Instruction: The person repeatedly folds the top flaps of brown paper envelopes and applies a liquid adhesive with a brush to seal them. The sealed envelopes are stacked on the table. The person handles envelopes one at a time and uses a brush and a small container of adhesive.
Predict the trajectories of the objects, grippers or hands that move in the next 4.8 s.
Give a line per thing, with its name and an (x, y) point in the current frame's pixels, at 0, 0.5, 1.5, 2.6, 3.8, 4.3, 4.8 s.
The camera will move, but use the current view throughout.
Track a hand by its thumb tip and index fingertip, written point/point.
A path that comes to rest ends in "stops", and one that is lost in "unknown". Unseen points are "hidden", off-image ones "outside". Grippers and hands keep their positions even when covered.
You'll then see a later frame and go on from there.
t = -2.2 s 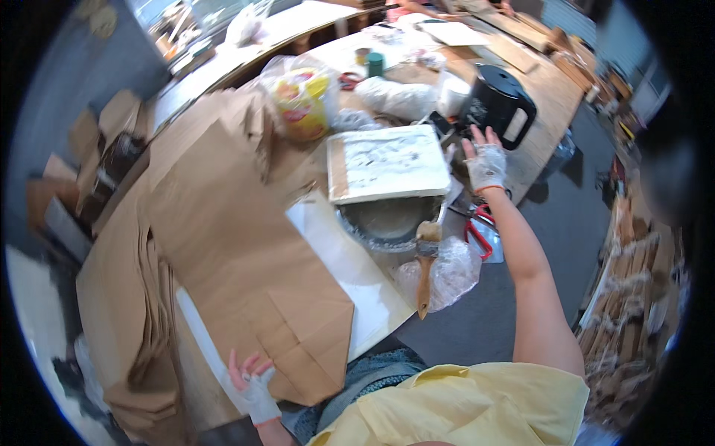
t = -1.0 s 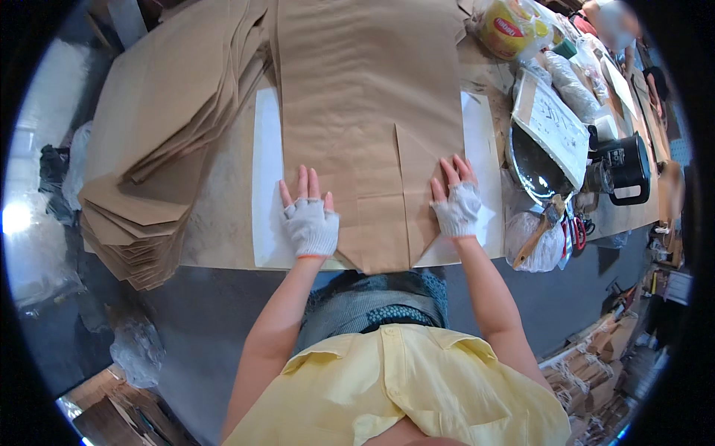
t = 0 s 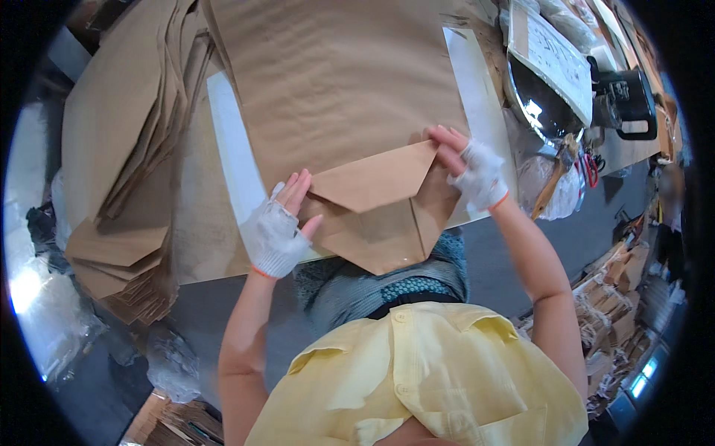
brown paper envelope: (349, 100) (336, 79) (341, 94) (354, 130) (349, 66) (344, 88) (355, 109)
wooden-handled glue brush: (556, 175) (556, 175) (556, 175) (556, 175) (564, 127) (565, 130) (392, 177)
left hand: (317, 219)/(308, 177) (336, 162)/(323, 131) (317, 129)/(314, 142) (348, 222)/(347, 211) (321, 236)/(325, 227) (322, 220)/(318, 200) (334, 214)/(324, 170)
right hand: (440, 152)/(438, 128) (364, 168)/(360, 156) (393, 161)/(378, 150) (443, 173)/(444, 169) (564, 116)/(559, 126) (572, 113)/(568, 122) (370, 191)/(374, 185)

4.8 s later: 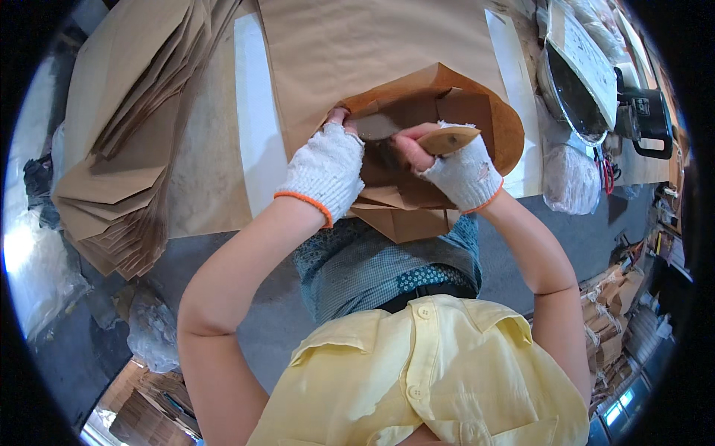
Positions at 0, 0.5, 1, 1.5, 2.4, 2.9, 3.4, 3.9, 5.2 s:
brown paper envelope: (385, 67) (390, 68) (385, 74) (393, 77) (375, 86) (377, 82) (378, 72) (384, 80) (374, 68)
wooden-handled glue brush: (419, 139) (520, 144) (492, 125) (455, 159) (427, 80) (422, 88) (433, 203) (454, 220) (384, 100)
left hand: (348, 176)/(343, 126) (347, 171)/(351, 132) (380, 161)/(364, 139) (370, 111)/(360, 109) (372, 158)/(318, 108) (382, 139)/(346, 88) (346, 98)/(341, 52) (339, 92)/(340, 66) (345, 154)/(333, 120)
right hand: (396, 149)/(399, 145) (507, 134)/(505, 129) (480, 127)/(480, 119) (442, 163)/(448, 172) (444, 69)/(419, 64) (449, 87)/(423, 79) (438, 218)/(421, 204) (451, 232)/(445, 217) (373, 102)/(370, 97)

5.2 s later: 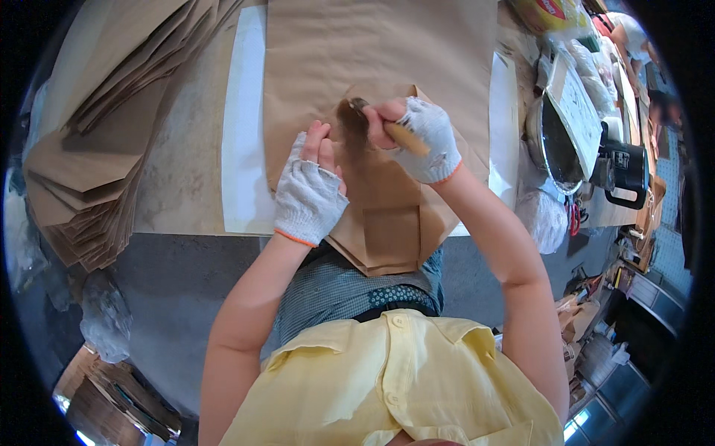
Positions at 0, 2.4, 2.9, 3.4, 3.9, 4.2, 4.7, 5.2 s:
brown paper envelope: (378, 89) (372, 116) (383, 105) outside outside (139, 28) stops
brown paper envelope: hidden hidden hidden (403, 101) (382, 62) (380, 82) (382, 101) (411, 40)
wooden-handled glue brush: (382, 125) (550, 209) stops
left hand: (331, 169)/(327, 134) (416, 205)/(430, 161) (324, 205)/(323, 160) (200, 85)/(189, 73) (131, 78)/(132, 74) (329, 140)/(332, 121) (355, 227)/(360, 168) (348, 162)/(348, 128)
right hand: (372, 125)/(370, 119) (414, 152)/(429, 152) (446, 181)/(452, 149) (468, 160)/(467, 154) (469, 173)/(482, 158) (439, 156)/(440, 122) (413, 217)/(414, 165) (356, 169)/(364, 170)

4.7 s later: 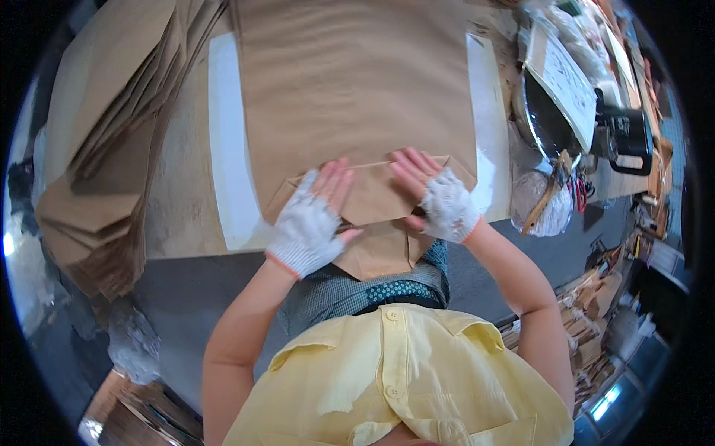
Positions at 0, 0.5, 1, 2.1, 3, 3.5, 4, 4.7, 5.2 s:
brown paper envelope: (360, 106) (376, 40) (374, 48) (356, 96) (364, 33) (372, 32) (369, 33) (364, 39) (375, 44)
wooden-handled glue brush: (547, 192) (547, 192) (547, 192) (547, 192) (547, 192) (547, 192) (547, 192) (548, 191) (567, 161)
left hand: (351, 232)/(347, 175) (335, 171)/(329, 139) (302, 120)/(299, 139) (320, 198)/(343, 156) (308, 191)/(306, 178) (305, 215)/(309, 177) (322, 207)/(324, 185) (313, 224)/(306, 189) (322, 227)/(319, 210)
right hand: (408, 215)/(400, 164) (340, 178)/(350, 177) (370, 166)/(369, 152) (444, 175)/(445, 169) (404, 159)/(397, 152) (413, 185)/(410, 179) (413, 169)/(410, 166) (537, 204)/(537, 188) (563, 149)/(561, 150)

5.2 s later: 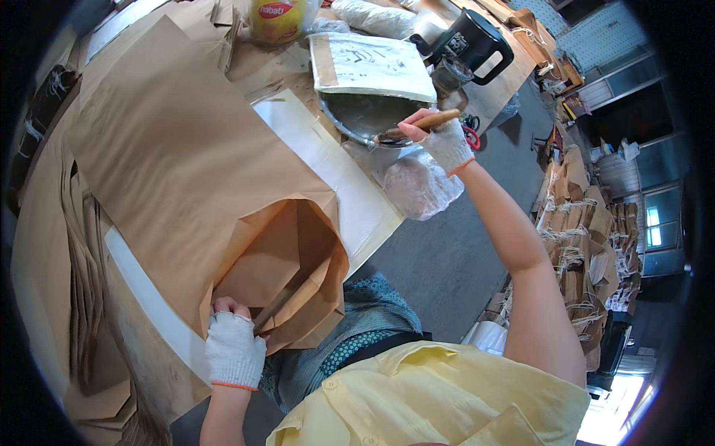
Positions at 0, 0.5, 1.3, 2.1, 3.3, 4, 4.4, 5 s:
brown paper envelope: (201, 173) (192, 179) (226, 234) (224, 233) (226, 239) (217, 249) (215, 221) (221, 228)
wooden-handled glue brush: (416, 127) (417, 115) (312, 251) (318, 226) (252, 201) (255, 233) (289, 296) (328, 301)
left hand: (262, 336)/(248, 326) (248, 326)/(237, 309) (251, 323)/(223, 288) (254, 289)/(244, 282) (220, 279)/(185, 264) (244, 297)/(201, 272) (207, 253)/(177, 223) (200, 256)/(183, 238)
right hand: (406, 121)/(408, 121) (417, 100)/(415, 108) (298, 255)/(291, 247) (317, 225)/(309, 220) (271, 183)/(255, 178) (274, 227)/(261, 230) (306, 303)/(288, 299) (340, 302)/(320, 298)

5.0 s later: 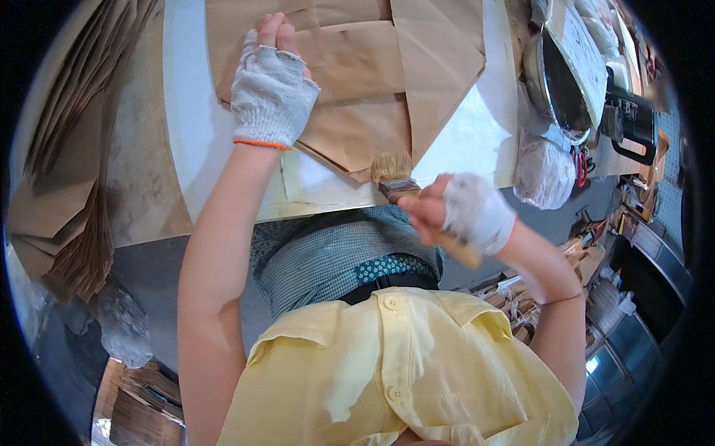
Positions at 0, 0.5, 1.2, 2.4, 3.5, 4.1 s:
brown paper envelope: (346, 45) (348, 28) (338, 33) (330, 26) (346, 85) (343, 74)
wooden-handled glue brush: (422, 207) (399, 178) (362, 96) (558, 164) stops
left hand: (293, 58)/(290, 25) (298, 59)/(289, 20) (290, 135)/(281, 98) (276, 120)/(274, 110) (287, 201)/(314, 184) (326, 163)/(315, 142)
right hand: (424, 214)/(416, 197) (394, 202)/(390, 196) (346, 82)/(347, 93) (427, 95)/(429, 84) (441, 188)/(429, 178) (416, 129)/(429, 124)

